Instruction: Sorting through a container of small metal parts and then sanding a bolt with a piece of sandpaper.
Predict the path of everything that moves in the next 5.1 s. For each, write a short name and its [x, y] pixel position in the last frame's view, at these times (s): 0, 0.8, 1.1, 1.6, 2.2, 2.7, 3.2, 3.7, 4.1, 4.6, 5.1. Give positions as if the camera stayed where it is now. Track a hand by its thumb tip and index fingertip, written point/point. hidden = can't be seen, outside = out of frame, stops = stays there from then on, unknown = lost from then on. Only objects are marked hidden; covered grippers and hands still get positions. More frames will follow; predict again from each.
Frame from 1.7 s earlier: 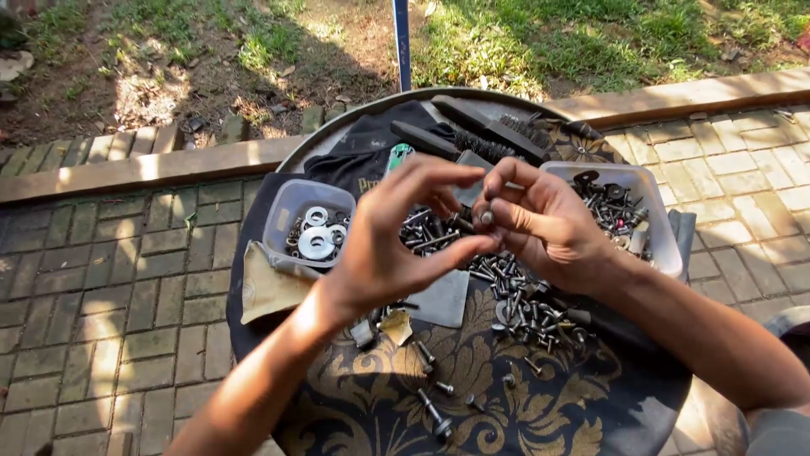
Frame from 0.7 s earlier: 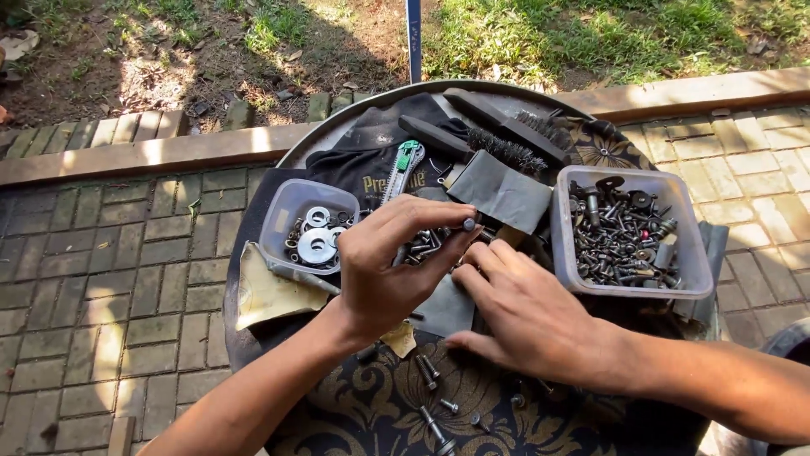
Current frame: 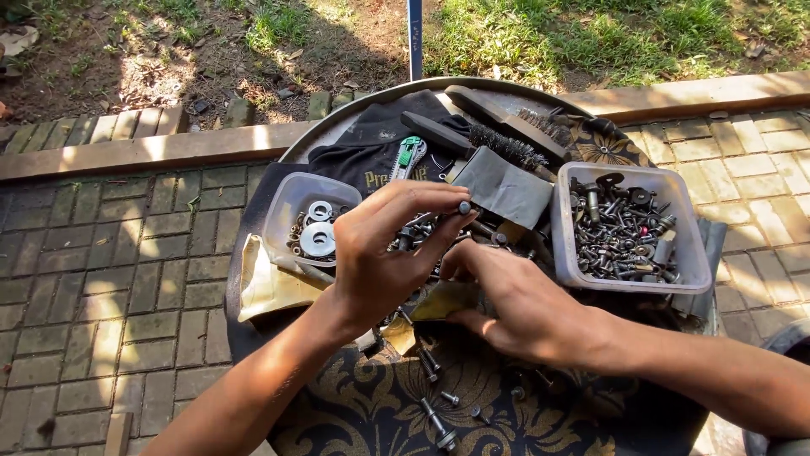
small metal bolt: [464, 206] [476, 216] hidden hidden hidden hidden [484, 239] hidden hidden hidden hidden
yellow-backed gray sandpaper piece: [445, 300] [524, 229] [494, 235] [482, 236] [487, 242] [489, 240] [521, 221] [503, 271] [484, 222] stops
left hand: [469, 216]/[465, 204] [476, 226]/[475, 212] [476, 234]/[478, 228] [471, 237]/[473, 231] [475, 239]/[475, 235] [474, 240]/[479, 241] [479, 241]/[475, 234] [473, 235]/[472, 229] [474, 234]/[469, 225] [475, 233]/[469, 227] [478, 240]/[468, 233]
right hand: [455, 321]/[452, 276] [524, 230]/[531, 221] [492, 245]/[499, 237] [489, 249]/[485, 239] [502, 258]/[488, 256] [504, 255]/[491, 251] [519, 223]/[511, 206] [483, 260]/[485, 260] [529, 256]/[486, 232] [530, 267]/[488, 233] [520, 247]/[487, 239]

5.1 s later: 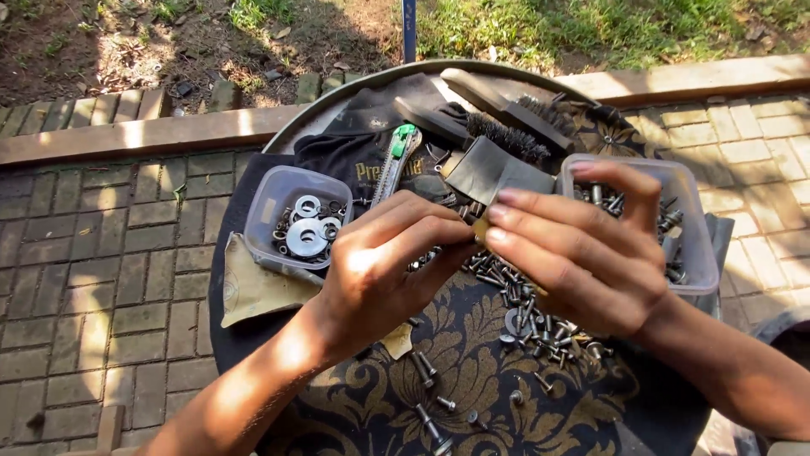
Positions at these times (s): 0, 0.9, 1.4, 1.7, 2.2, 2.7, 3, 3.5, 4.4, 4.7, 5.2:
yellow-backed gray sandpaper piece: [483, 231] [524, 254] [521, 253] [514, 246] [513, 250] [517, 249] [482, 251] [481, 246] [474, 260] [473, 268] [490, 235]
right hand: [524, 257]/[487, 245] [499, 304]/[469, 288] [502, 300]/[475, 287] [500, 288]/[480, 274] [497, 298]/[476, 280] [506, 295]/[479, 283] [487, 265]/[487, 268] [485, 264]/[485, 257] [498, 285]/[478, 271] [499, 290]/[480, 286] [533, 295]/[496, 253]

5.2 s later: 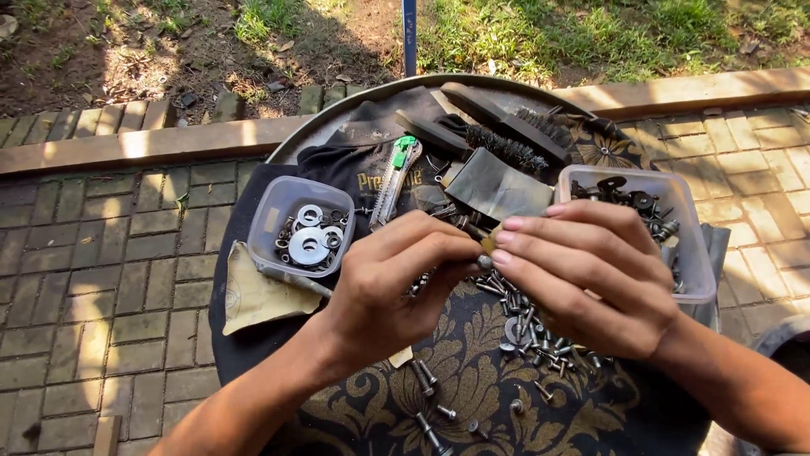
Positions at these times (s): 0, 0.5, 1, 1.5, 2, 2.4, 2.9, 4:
yellow-backed gray sandpaper piece: [490, 242] [475, 273] [486, 266] [468, 271] [479, 268] [506, 287] [511, 288] [532, 253]
left hand: [477, 261]/[477, 253] [475, 257]/[476, 251] [464, 249]/[469, 246] [467, 249]/[466, 245] [482, 258]/[476, 247] stops
right hand: [532, 301]/[495, 260] [504, 305]/[478, 289] [497, 309]/[466, 290] [489, 299]/[472, 277] [489, 282]/[484, 270] [480, 259]/[483, 258] [489, 265]/[487, 257] [514, 239]/[512, 225]

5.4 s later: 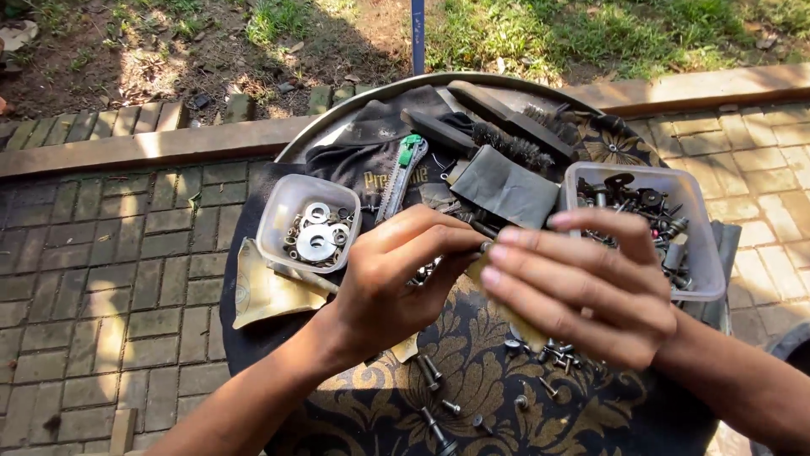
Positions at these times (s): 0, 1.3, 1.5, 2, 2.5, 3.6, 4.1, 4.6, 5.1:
yellow-backed gray sandpaper piece: [509, 309] [516, 307] [509, 321] [509, 325] [508, 324] [506, 290] [510, 271] [525, 286] [521, 293]
left hand: [472, 246]/[481, 244] [480, 253]/[480, 250] [483, 258]/[478, 250] [481, 257]/[473, 254] [479, 258]/[475, 253] [485, 257]/[476, 255] [492, 258]/[480, 250] [478, 253]/[482, 248] [486, 254]/[482, 252]
right hand: [497, 294]/[481, 276] [504, 283]/[491, 273] [508, 309]/[482, 296] [513, 316]/[481, 299] [497, 304]/[476, 293] [493, 279]/[488, 266] [493, 244]/[500, 246] [514, 280]/[505, 270] [503, 273]/[494, 266]

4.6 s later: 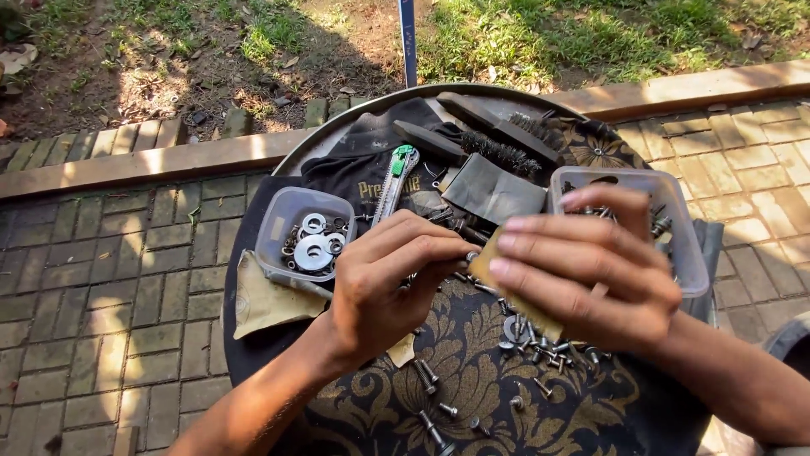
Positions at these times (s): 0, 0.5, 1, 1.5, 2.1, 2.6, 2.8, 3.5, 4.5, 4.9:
small metal bolt: [471, 256] [472, 247] [473, 237] [474, 228] [486, 212] hidden hidden hidden [489, 229] [484, 226]
yellow-backed gray sandpaper piece: [509, 286] [506, 293] [506, 291] [556, 220] [536, 232] [526, 243] [523, 265] [522, 257] [538, 205] [518, 264]
left hand: [465, 257]/[469, 252] [473, 258]/[469, 256] [477, 260]/[469, 257] [477, 236]/[475, 225] [482, 225]/[480, 212] [471, 223]/[477, 212] [473, 226]/[483, 221] stops
right hand: [499, 281]/[490, 272] [489, 276]/[480, 268] [480, 273]/[486, 264] [562, 212]/[532, 199] [511, 232]/[499, 213] [511, 240]/[498, 232] [512, 254]/[495, 242] [501, 244]/[493, 238] [540, 205]/[541, 195] [528, 250]/[504, 237]

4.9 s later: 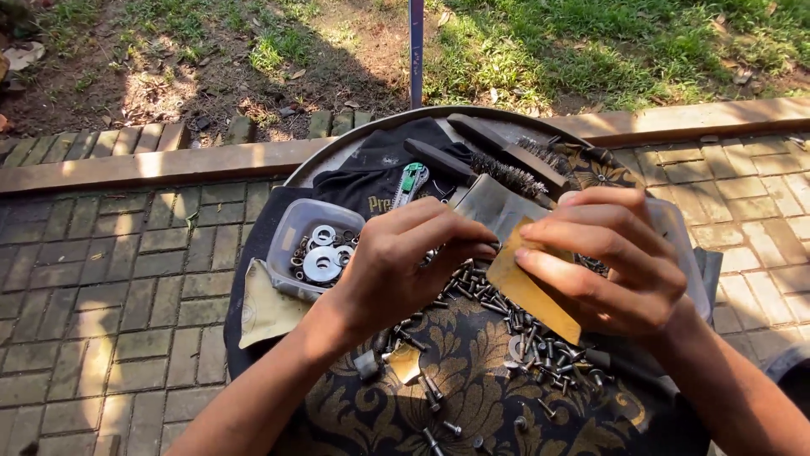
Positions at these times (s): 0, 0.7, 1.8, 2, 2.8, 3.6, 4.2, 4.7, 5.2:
yellow-backed gray sandpaper piece: [529, 286] [546, 301] [543, 317] [553, 301] [547, 320] [548, 335] [546, 338] [549, 341] [546, 345]
left hand: [487, 250]/[490, 243] [488, 256]/[493, 253] [487, 253]/[495, 258] [491, 257]/[498, 258] [494, 259]/[498, 259] [487, 256]/[499, 263] [486, 263]/[502, 269] stops
right hand: [539, 273]/[515, 259] [542, 288]/[514, 269] [500, 304]/[507, 283] [549, 282]/[514, 270] [511, 290]/[513, 283] [530, 297]/[506, 292] [528, 322]/[507, 305] [561, 315]/[506, 312] [529, 315]/[505, 316]

